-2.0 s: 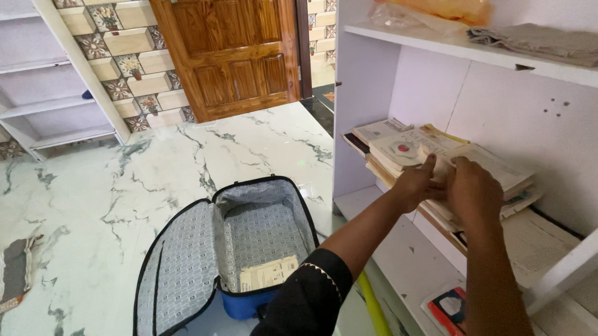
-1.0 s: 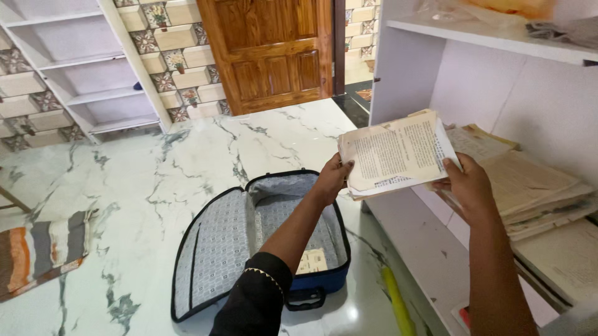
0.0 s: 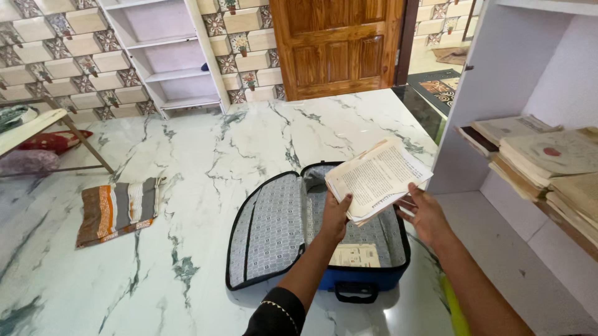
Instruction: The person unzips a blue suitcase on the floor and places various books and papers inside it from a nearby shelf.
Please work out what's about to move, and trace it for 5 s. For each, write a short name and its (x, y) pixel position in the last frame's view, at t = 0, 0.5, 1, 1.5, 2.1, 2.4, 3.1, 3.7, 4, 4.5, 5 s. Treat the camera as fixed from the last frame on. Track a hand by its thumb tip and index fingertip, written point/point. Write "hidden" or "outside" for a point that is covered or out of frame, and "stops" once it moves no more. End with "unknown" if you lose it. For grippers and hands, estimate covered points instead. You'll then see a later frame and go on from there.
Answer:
worn coverless book with off-white pages: (377, 179) (376, 181) (359, 201) (343, 185) (345, 197) (344, 216) (342, 242) (342, 247) (344, 247) (346, 247) (368, 257)
left hand: (350, 195)/(343, 182) (353, 199)/(350, 193) (346, 189)/(346, 191) (332, 187)/(326, 181) (324, 203)/(320, 200) (322, 225)/(318, 222) (325, 259)/(317, 251) (333, 268)/(329, 270) (334, 267)/(329, 268) (327, 258)/(320, 249) (352, 238)/(350, 225)
right hand: (411, 186)/(404, 191) (392, 199)/(396, 192) (386, 211)/(382, 198) (390, 201)/(374, 213) (373, 224)/(373, 220) (373, 236)/(376, 230) (366, 260)/(372, 254) (365, 260)/(379, 249) (367, 264)/(373, 267) (372, 246)/(384, 234) (387, 237)/(393, 238)

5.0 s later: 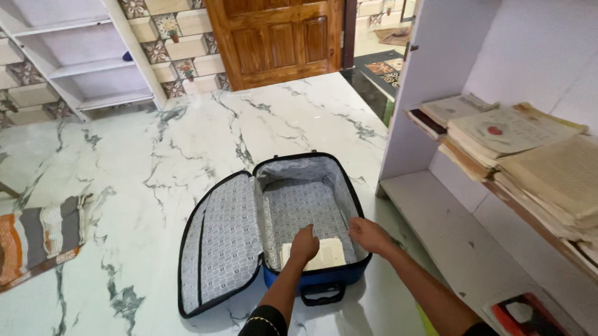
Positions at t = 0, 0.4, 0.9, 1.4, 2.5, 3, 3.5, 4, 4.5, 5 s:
coverless book with browned top page: (557, 175) (557, 175) (557, 175) outside outside (584, 179) (490, 169) (388, 192) (347, 219) (306, 198)
left hand: (315, 237)/(311, 223) (424, 217)/(427, 201) (505, 185)/(499, 173) (512, 177)/(520, 159) (533, 153)/(543, 165) (464, 166)/(472, 164) (393, 167)/(402, 162) (340, 196)/(350, 192) (320, 204)/(325, 205) (293, 200)/(296, 196)
right hand: (350, 233)/(356, 232) (462, 188)/(466, 172) (539, 190)/(549, 174) (542, 185)/(555, 179) (536, 178)/(537, 181) (555, 168)/(585, 168) (475, 163)/(545, 152) (391, 194)/(413, 172) (367, 214)/(372, 182) (351, 203)/(345, 209)

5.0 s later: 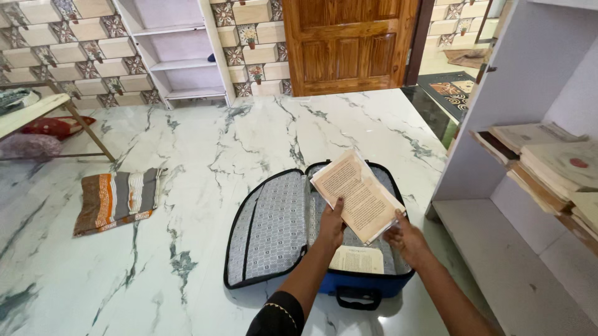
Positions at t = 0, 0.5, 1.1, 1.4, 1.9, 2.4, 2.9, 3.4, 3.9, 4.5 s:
coverless book with browned top page: (358, 196) (357, 207) (353, 241) (352, 247) (351, 255) (350, 259) (348, 258) (357, 255) (372, 259) (372, 259)
left hand: (342, 199)/(345, 196) (327, 206)/(330, 206) (327, 248)/(325, 244) (326, 255)/(325, 253) (328, 263)/(317, 251) (340, 264)/(330, 265) (338, 266)/(332, 270) (332, 250)/(326, 231) (396, 232)/(394, 209) (579, 213)/(587, 201)
right hand: (398, 212)/(390, 217) (380, 225)/(377, 222) (374, 249)/(381, 244) (369, 252)/(375, 246) (366, 263)/(373, 255) (363, 267)/(377, 267) (362, 268)/(381, 257) (383, 248)/(388, 236) (413, 228)/(413, 220) outside

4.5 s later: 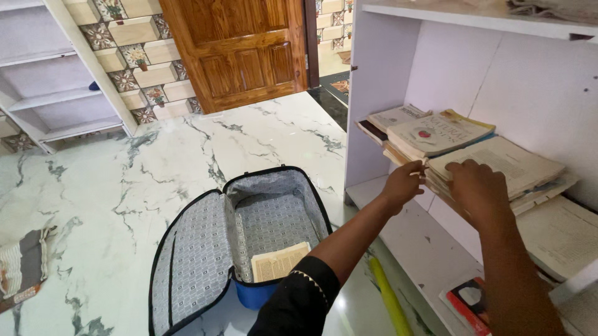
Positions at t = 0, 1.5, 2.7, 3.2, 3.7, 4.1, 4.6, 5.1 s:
cream foreword-page book with blue edge: (505, 166) (501, 163) (369, 154) (332, 177) (306, 206) (285, 195) (276, 194) (271, 190)
left hand: (422, 175)/(426, 164) (449, 154)/(450, 168) (330, 177)/(325, 171) (301, 206)/(298, 198) (282, 197)/(283, 194) (262, 192)/(261, 188) (253, 191)/(256, 189) (248, 192)/(248, 187)
right hand: (448, 187)/(451, 172) (448, 177)/(465, 179) (389, 166)/(386, 158) (352, 181)/(350, 175) (323, 200)/(319, 195) (313, 198)/(311, 195) (304, 203)/(307, 194) (293, 214)/(292, 208)

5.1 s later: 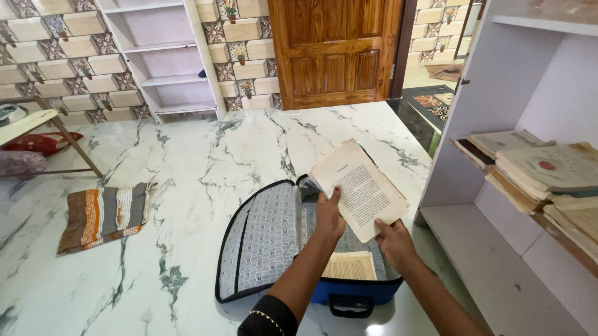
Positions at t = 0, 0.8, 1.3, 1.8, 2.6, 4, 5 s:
cream foreword-page book with blue edge: (359, 190) (356, 217) (344, 254) (341, 267) (340, 270) (350, 269) (350, 269)
tattered yellowed book with red edge: (579, 219) (579, 219) (579, 219) (579, 219) (579, 219) (579, 219) outside
left hand: (338, 188)/(337, 183) (316, 220)/(316, 213) (313, 257)/(311, 257) (314, 280)/(313, 276) (329, 265)/(321, 272) (524, 225)/(534, 217) (580, 208)/(563, 189)
right hand: (379, 219)/(377, 213) (381, 230)/(384, 226) (367, 257)/(369, 248) (360, 268)/(363, 260) (355, 278)/(371, 271) (557, 216)/(571, 195) (594, 226)/outside

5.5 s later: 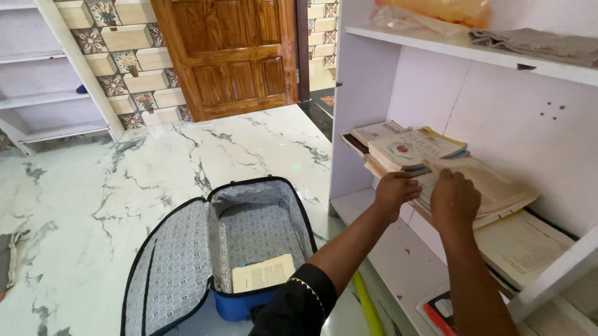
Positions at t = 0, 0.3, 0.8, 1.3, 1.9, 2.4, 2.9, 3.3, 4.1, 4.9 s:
tattered yellowed book with red edge: (481, 187) (420, 154) (331, 173) (275, 182) (253, 209) (246, 218) (252, 230) (257, 254) (259, 274) (264, 272)
left hand: (410, 178)/(410, 173) (384, 151)/(413, 164) (316, 161)/(322, 158) (262, 183)/(260, 175) (231, 212)/(232, 205) (215, 218)/(218, 215) (228, 241)/(225, 238) (235, 263)/(232, 265) (241, 290)/(241, 290) (250, 260)/(244, 258)
right hand: (445, 181)/(445, 181) (423, 166)/(426, 151) (336, 213)/(322, 192) (311, 208)/(325, 197) (287, 215)/(283, 215) (281, 218)/(278, 216) (284, 230)/(286, 224) (284, 256)/(281, 237) (277, 275)/(286, 261) (284, 264)/(293, 263)

